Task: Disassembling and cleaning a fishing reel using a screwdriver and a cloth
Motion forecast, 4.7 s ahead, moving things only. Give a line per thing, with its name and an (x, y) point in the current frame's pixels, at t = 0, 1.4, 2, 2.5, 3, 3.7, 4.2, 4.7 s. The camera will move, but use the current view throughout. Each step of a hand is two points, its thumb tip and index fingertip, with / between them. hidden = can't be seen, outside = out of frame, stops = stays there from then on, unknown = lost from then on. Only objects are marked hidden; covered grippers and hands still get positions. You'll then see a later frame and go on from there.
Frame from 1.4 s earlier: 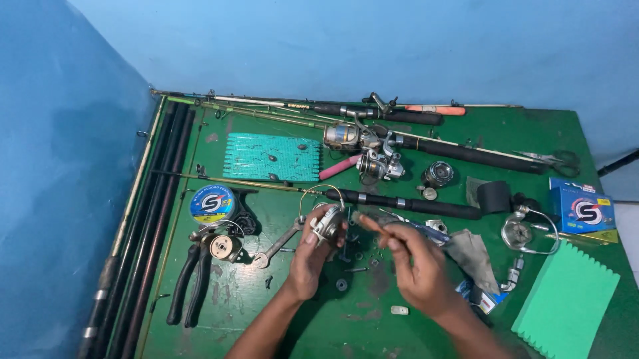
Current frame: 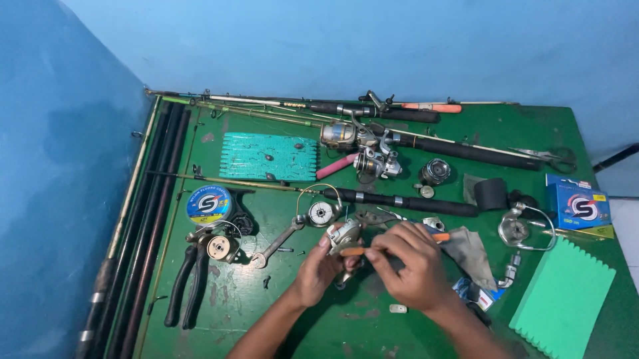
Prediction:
silver fishing reel body: (344, 239) (335, 218) (328, 211) (340, 225) (350, 230) (355, 236) (345, 231) (330, 219)
orange toothbrush: (389, 245) (386, 224) (377, 235) (402, 227) (408, 223) (409, 226) (400, 229) (393, 229)
left hand: (325, 237)/(355, 227) (320, 222)/(325, 193) (316, 220)/(318, 192) (325, 223)/(331, 202) (340, 226)/(344, 208) (342, 232)/(348, 218) (330, 226)/(335, 213) (313, 216)/(324, 199)
right hand: (370, 251)/(375, 250) (386, 231)/(377, 208) (381, 246)/(370, 229) (392, 224)/(381, 224) (393, 225)/(393, 225) (385, 233)/(396, 231) (370, 237)/(383, 237) (393, 223)/(391, 228)

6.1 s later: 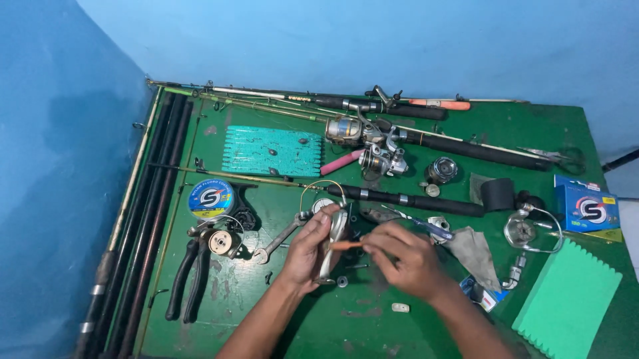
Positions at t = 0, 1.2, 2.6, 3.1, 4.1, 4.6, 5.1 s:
silver fishing reel body: (335, 229) (358, 210) (335, 220) (336, 221) (333, 225) (346, 216) (340, 226)
orange toothbrush: (377, 244) (409, 216) (407, 214) (411, 215) (413, 213) (411, 215) (419, 215)
left hand: (328, 221)/(339, 208) (354, 229)/(351, 190) (313, 200)/(349, 226) (328, 200)/(337, 241) (326, 201)/(347, 215) (326, 202)/(355, 209) (333, 201)/(364, 220)
right hand: (371, 248)/(364, 241) (395, 218)/(401, 217) (408, 214)/(399, 209) (406, 221)/(399, 212) (409, 216)/(403, 206) (411, 222)/(410, 210) (404, 216)/(410, 209)

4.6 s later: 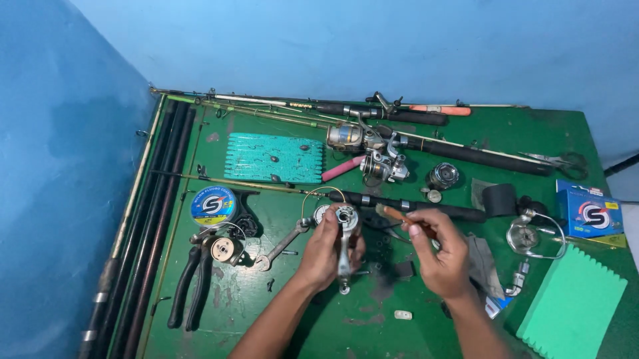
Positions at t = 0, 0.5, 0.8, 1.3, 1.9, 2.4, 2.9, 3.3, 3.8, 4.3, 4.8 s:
silver fishing reel body: (346, 224) (341, 235) (344, 243) (346, 243) (347, 246) (357, 241) (350, 238) (351, 237) (341, 214) (343, 217) (336, 221)
orange toothbrush: (411, 222) (415, 220) (411, 232) (419, 231) (416, 238) (425, 222) (417, 240) (426, 239) (451, 232) (437, 266) (437, 266)
left hand: (326, 211)/(355, 217) (333, 210)/(364, 229) (345, 219)/(362, 234) (345, 218)/(363, 241) (345, 222)/(363, 237) (376, 251)/(367, 228) (359, 239)/(356, 223) (358, 241)/(356, 224) (351, 224)/(334, 202) (332, 218)/(339, 201) (324, 226)/(335, 207)
right hand: (412, 230)/(410, 218) (405, 224)/(411, 217) (384, 239)/(394, 239) (393, 236)/(403, 238) (387, 242)/(398, 244) (423, 216)/(422, 219) (394, 241)/(403, 239) (397, 239)/(406, 235) (440, 236)/(435, 228) (458, 232)/(455, 227) (478, 254)/(477, 248)

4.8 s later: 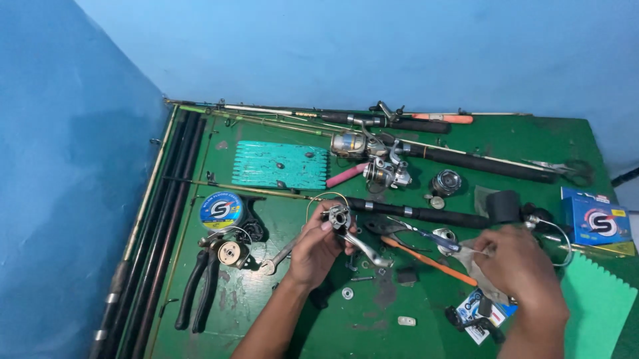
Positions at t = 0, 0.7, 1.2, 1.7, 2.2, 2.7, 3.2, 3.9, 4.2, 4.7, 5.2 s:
silver fishing reel body: (340, 221) (358, 247) (354, 241) (361, 248) (364, 241) (359, 248) (362, 250) (360, 250) (364, 254) (364, 254) (351, 240)
grey cloth: (481, 265) (404, 251) (405, 248) (391, 263) (406, 245) (385, 258) (386, 257) (387, 255) (390, 254) (390, 255) (417, 237)
left hand: (328, 227)/(340, 208) (348, 254)/(362, 231) (341, 236)/(363, 221) (350, 239)/(371, 237) (353, 228)/(371, 226) (343, 228)/(360, 234) (348, 233)/(361, 238) (346, 230)/(362, 235) (353, 232)/(368, 241) (352, 230)/(368, 240) (353, 240)/(357, 224)
right hand: (482, 258)/(481, 253) (414, 250)/(410, 232) (402, 243)/(400, 232) (369, 258)/(377, 253) (415, 234)/(410, 220) (367, 259)/(375, 253) (370, 261)/(378, 254) (371, 261)/(379, 254) (375, 262)/(378, 250) (374, 265)/(383, 255) (424, 218)/(421, 211)

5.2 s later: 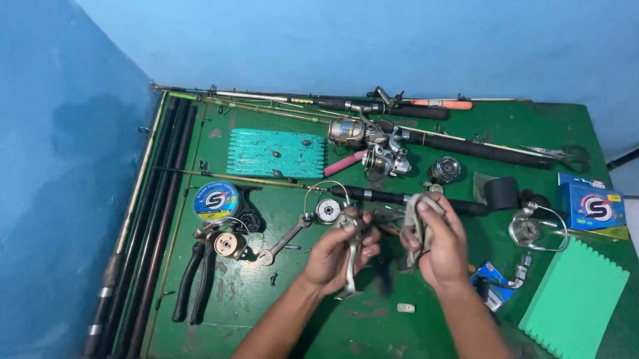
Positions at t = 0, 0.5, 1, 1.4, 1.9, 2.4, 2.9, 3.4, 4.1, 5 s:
silver fishing reel body: (350, 230) (361, 235) (371, 223) (375, 236) (373, 228) (380, 237) (385, 242) (377, 236) (382, 233) (378, 238)
grey cloth: (418, 227) (390, 245) (405, 242) (398, 241) (407, 241) (407, 238) (407, 243) (411, 245) (414, 237) (412, 246)
left hand: (353, 231)/(356, 214) (344, 227)/(376, 194) (372, 248)/(368, 232) (382, 254)/(362, 244) (375, 242)/(357, 240) (387, 256)/(364, 244) (389, 254)/(370, 247) (384, 254)/(373, 245) (388, 243)/(366, 240) (384, 251)/(358, 243)
right hand: (424, 208)/(421, 201) (392, 237)/(380, 223) (387, 240)/(391, 205) (389, 239)/(389, 229) (394, 242)/(389, 232) (397, 229)/(387, 226) (394, 230)/(389, 232) (400, 241)/(392, 235) (404, 228)/(397, 224) (395, 249)/(396, 241)

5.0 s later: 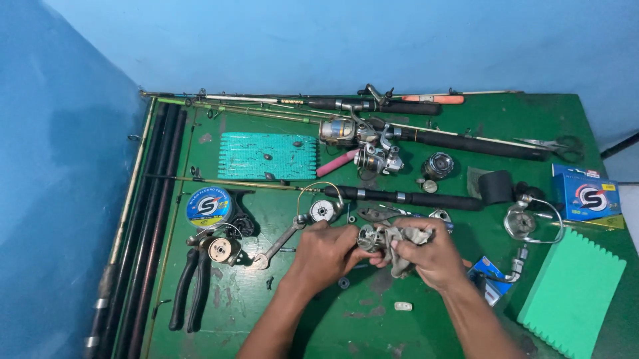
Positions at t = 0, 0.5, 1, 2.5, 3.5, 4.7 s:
silver fishing reel body: (370, 238) (374, 252) (361, 247) (368, 220) (382, 227) (384, 213)
grey cloth: (404, 245) (406, 253) (420, 235) (396, 240) (406, 242) (408, 236)
left hand: (376, 252)/(351, 245) (371, 248)/(354, 250) (367, 261)/(357, 245) (370, 232)/(376, 236) (380, 244)/(379, 255) (359, 244)/(360, 214)
right hand: (387, 249)/(389, 241) (396, 250)/(396, 249) (424, 214)/(403, 212) (389, 225)/(385, 211) (406, 226)/(400, 225) (413, 208)/(406, 217)

